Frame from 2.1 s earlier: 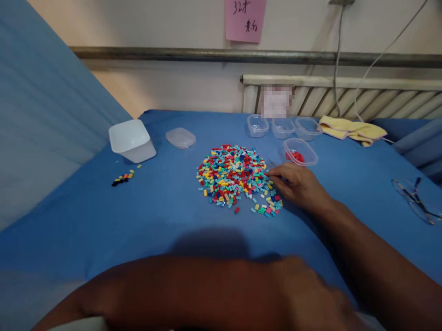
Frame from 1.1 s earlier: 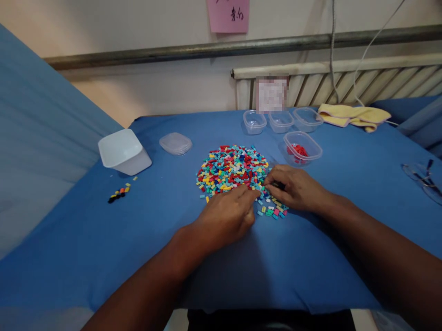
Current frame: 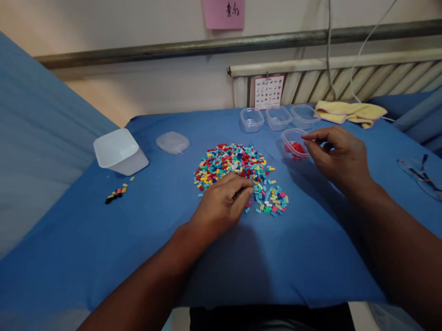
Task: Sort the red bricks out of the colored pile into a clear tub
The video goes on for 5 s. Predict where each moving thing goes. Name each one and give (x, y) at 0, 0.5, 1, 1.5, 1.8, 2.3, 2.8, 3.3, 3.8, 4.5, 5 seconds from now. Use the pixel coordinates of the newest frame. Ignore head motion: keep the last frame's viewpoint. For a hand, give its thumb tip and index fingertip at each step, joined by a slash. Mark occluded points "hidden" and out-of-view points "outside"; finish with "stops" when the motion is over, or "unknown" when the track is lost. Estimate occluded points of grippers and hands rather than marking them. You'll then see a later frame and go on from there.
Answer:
left hand: (252, 192)/(255, 190) (259, 187)/(249, 182) (243, 187)/(247, 182) (249, 199)/(252, 198) (251, 205)/(253, 207) (242, 187)/(244, 185) (242, 187)/(244, 185) (242, 187)/(244, 184) (240, 188)/(242, 186) (234, 202)/(233, 204) (235, 202)/(236, 202)
right hand: (305, 143)/(301, 140) (262, 195)/(253, 190) (300, 143)/(296, 138) (267, 174)/(259, 172) (268, 176)/(260, 175) (270, 178)/(263, 175) (265, 178)/(257, 179) (260, 183)/(259, 185) (286, 155)/(284, 151) (263, 203)/(257, 206) (265, 192)/(251, 192)

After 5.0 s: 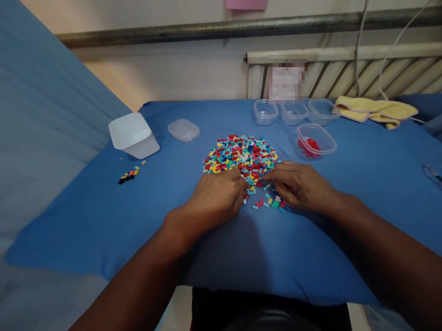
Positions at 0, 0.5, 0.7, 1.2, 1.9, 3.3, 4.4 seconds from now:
left hand: (243, 192)/(243, 193) (245, 199)/(240, 196) (247, 204)/(244, 196) (245, 200)/(242, 202) (250, 199)/(246, 202) (258, 181)/(266, 173) (277, 211)/(283, 204)
right hand: (274, 186)/(259, 184) (269, 189)/(255, 185) (268, 191)/(255, 187) (266, 193)/(261, 191) (261, 188)/(260, 191) (258, 174)/(255, 171) (326, 132)/(314, 126)

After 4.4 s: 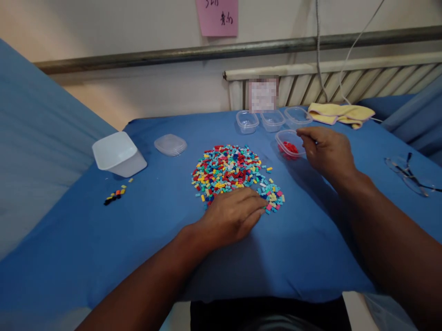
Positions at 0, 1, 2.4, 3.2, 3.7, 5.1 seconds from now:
left hand: (263, 215)/(269, 208) (241, 187)/(238, 192) (317, 296)/(312, 301) (331, 310)/(318, 300) (334, 313)/(319, 298) (335, 320)/(316, 297)
right hand: (300, 138)/(290, 134) (270, 183)/(261, 186) (221, 207)/(225, 209) (206, 193)/(197, 176) (215, 181)/(208, 164) (267, 213)/(254, 203)

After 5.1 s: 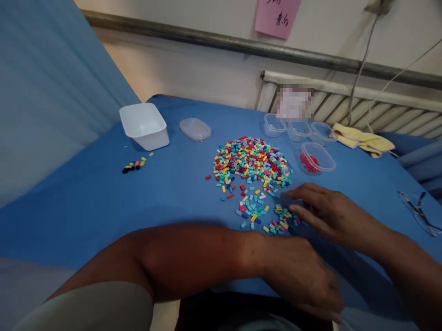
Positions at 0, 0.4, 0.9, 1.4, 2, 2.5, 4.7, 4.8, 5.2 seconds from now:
small red brick: (231, 196) (231, 196) (231, 196) (231, 196) (231, 196) (231, 196) (231, 196) (230, 198) (261, 181)
small red brick: (242, 188) (242, 188) hidden hidden (321, 148) hidden hidden hidden hidden
left hand: (344, 327)/(322, 303) (347, 330)/(326, 303) (344, 326)/outside (347, 324)/(341, 327) (334, 323)/(329, 320) (334, 317)/(335, 325) unknown
right hand: (290, 213)/(277, 201) (279, 204)/(271, 202) (243, 189)/(241, 193) (244, 196)/(246, 203) (324, 148)/(324, 152) (276, 186)/(268, 191) (238, 195)/(231, 196) (237, 196)/(230, 198) (237, 196)/(234, 198)

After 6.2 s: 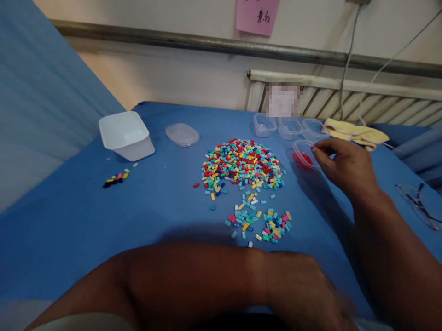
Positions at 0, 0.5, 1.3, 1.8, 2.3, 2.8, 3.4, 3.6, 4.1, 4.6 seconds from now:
clear tub with red bricks: (307, 155) (312, 157) (312, 166) stops
small red brick: (196, 185) (196, 185) (196, 185) (196, 185) hidden hidden hidden (307, 157) hidden hidden
left hand: outside outside/(323, 315) (328, 286)/(302, 267) (245, 232)/(237, 231) (199, 188)/(200, 190) (205, 189)/(208, 193) (264, 179)/(260, 182) (308, 161)/(305, 161) (222, 155)/(216, 158) (220, 172)/(217, 174)
right hand: (314, 152)/(313, 148) (304, 167)/(316, 147) (302, 217)/(291, 199) (277, 224)/(273, 220) (278, 225)/(273, 224) (278, 213)/(276, 217) (273, 213)/(272, 214) (275, 210)/(276, 213) (286, 189)/(281, 184) (277, 192)/(267, 186)

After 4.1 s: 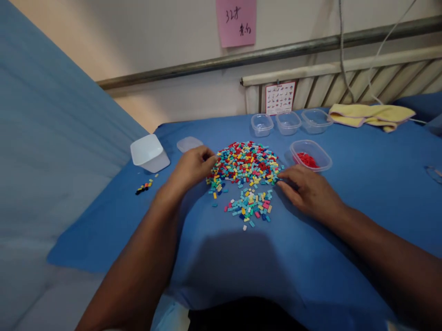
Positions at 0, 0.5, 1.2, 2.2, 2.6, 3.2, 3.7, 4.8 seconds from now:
pile of colored bricks: (244, 168) (244, 168) (237, 171) stops
left hand: (218, 159)/(215, 163) (218, 174)/(217, 176) (208, 155)/(213, 155) (204, 153)/(213, 157) (206, 153)/(214, 159) (215, 158)/(222, 156) (201, 151)/(211, 152) (200, 151)/(205, 158)
right hand: (280, 184)/(276, 180) (270, 188)/(261, 183) (242, 182)/(245, 158) (194, 209)/(204, 175) (222, 200)/(230, 169) (242, 241)/(238, 197) (247, 184)/(245, 187) (229, 196)/(227, 198)

